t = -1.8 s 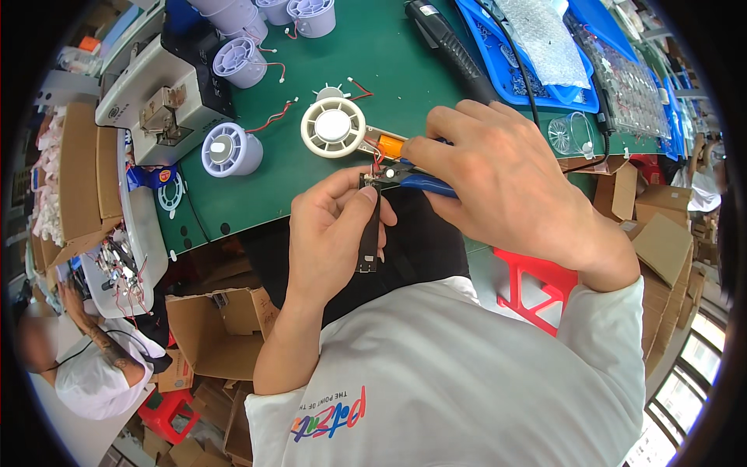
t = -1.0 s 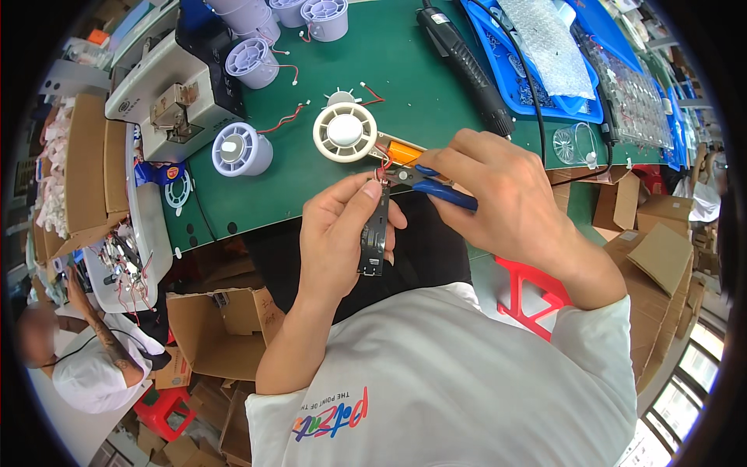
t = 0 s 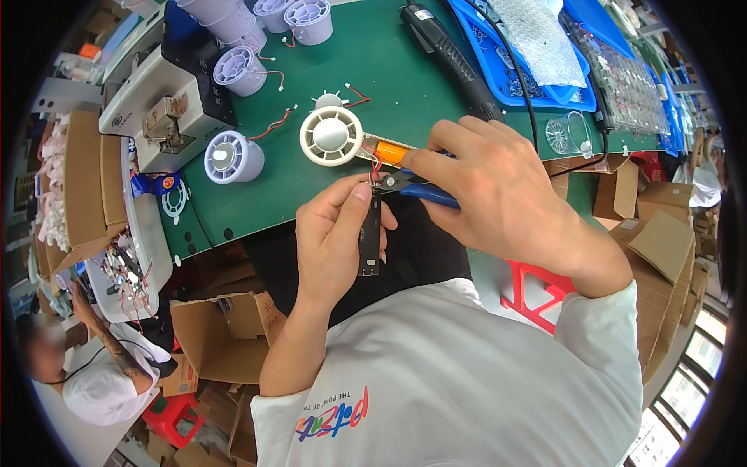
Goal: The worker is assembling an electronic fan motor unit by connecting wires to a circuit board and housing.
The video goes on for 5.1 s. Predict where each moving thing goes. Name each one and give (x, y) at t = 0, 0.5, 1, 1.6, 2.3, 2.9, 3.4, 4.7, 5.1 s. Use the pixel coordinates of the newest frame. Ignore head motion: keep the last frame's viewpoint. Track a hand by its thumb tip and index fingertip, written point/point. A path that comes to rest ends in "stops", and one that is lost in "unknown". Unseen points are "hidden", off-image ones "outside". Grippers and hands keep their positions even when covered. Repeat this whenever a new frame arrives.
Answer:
narrow black circuit board: (371, 230) (370, 230) (372, 230) (369, 229) (368, 228) (367, 228) (369, 227) (349, 230) (359, 240)
blue-handled wire cutters: (416, 187) (421, 185) (415, 185) (417, 183) (415, 184) (415, 184) (437, 116) (400, 93) (400, 93)
cream fan housing with orange battery: (361, 144) (361, 144) (361, 144) (361, 144) (361, 144) (361, 144) (361, 144) (365, 161) (371, 166)
right hand: (448, 187)/(427, 165) (441, 194)/(423, 169) (442, 186)/(421, 163) (439, 194)/(421, 167) (445, 185)/(423, 162) (438, 192)/(416, 165) (448, 138)/(437, 104) (383, 168)/(372, 165) (378, 162)/(367, 161)

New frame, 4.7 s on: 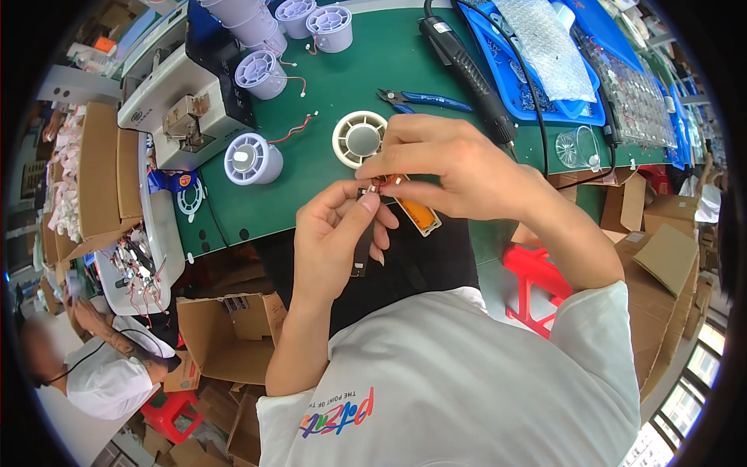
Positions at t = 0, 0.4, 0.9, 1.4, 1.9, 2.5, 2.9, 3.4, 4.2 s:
narrow black circuit board: (364, 236) (374, 246) (375, 244) (384, 245) (382, 246) (384, 248) (385, 248) (384, 246) (369, 248)
left hand: (375, 200)/(386, 188) (388, 214)/(400, 201) (385, 210)/(399, 194) (387, 221)/(401, 194) (387, 220)/(401, 196) (388, 219)/(403, 199) (389, 219)/(406, 201) (389, 213)/(406, 196) (374, 220)/(384, 197)
right hand: (400, 177)/(390, 174) (394, 171)/(384, 169) (421, 191)/(415, 188) (418, 192)/(415, 187) (420, 195)/(415, 190) (412, 196)/(406, 191) (406, 197)/(402, 192) (413, 200)/(404, 191) (434, 154)/(418, 142)

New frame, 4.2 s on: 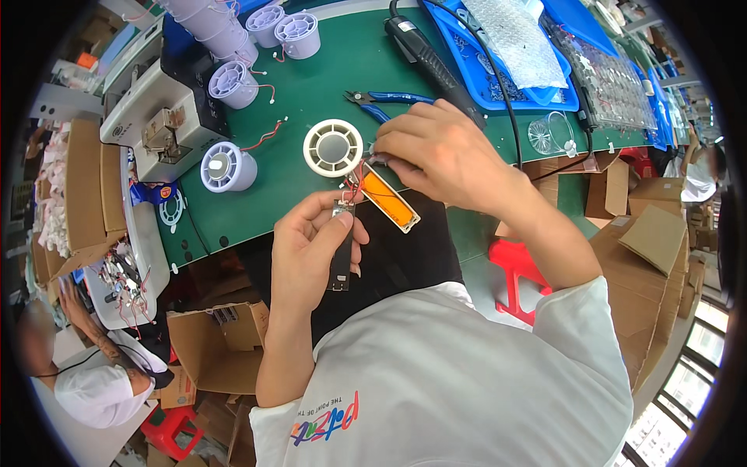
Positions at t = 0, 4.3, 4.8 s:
narrow black circuit board: (343, 248) (365, 235) (365, 235)
round spoked metal disc with wires: (378, 155) (403, 159) (403, 158)
left hand: (346, 218)/(356, 196) (364, 246)/(366, 235) unknown
right hand: (403, 150)/(386, 139) (409, 140)/(399, 147) unknown

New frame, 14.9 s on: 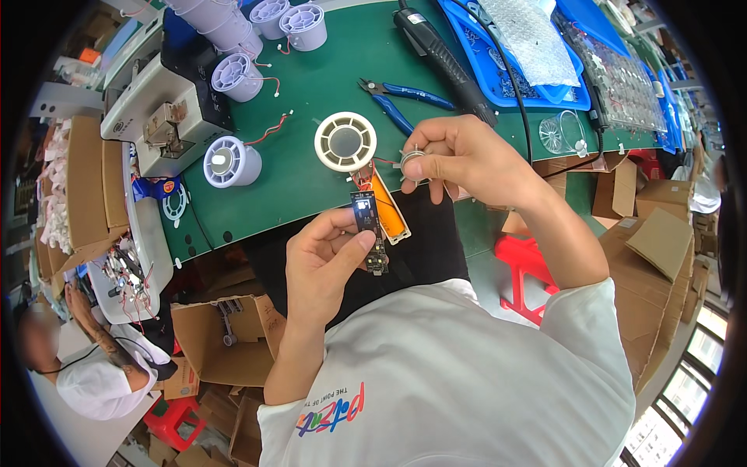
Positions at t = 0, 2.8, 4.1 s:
right hand: (412, 172)/(410, 169) (440, 127)/(409, 159) unknown

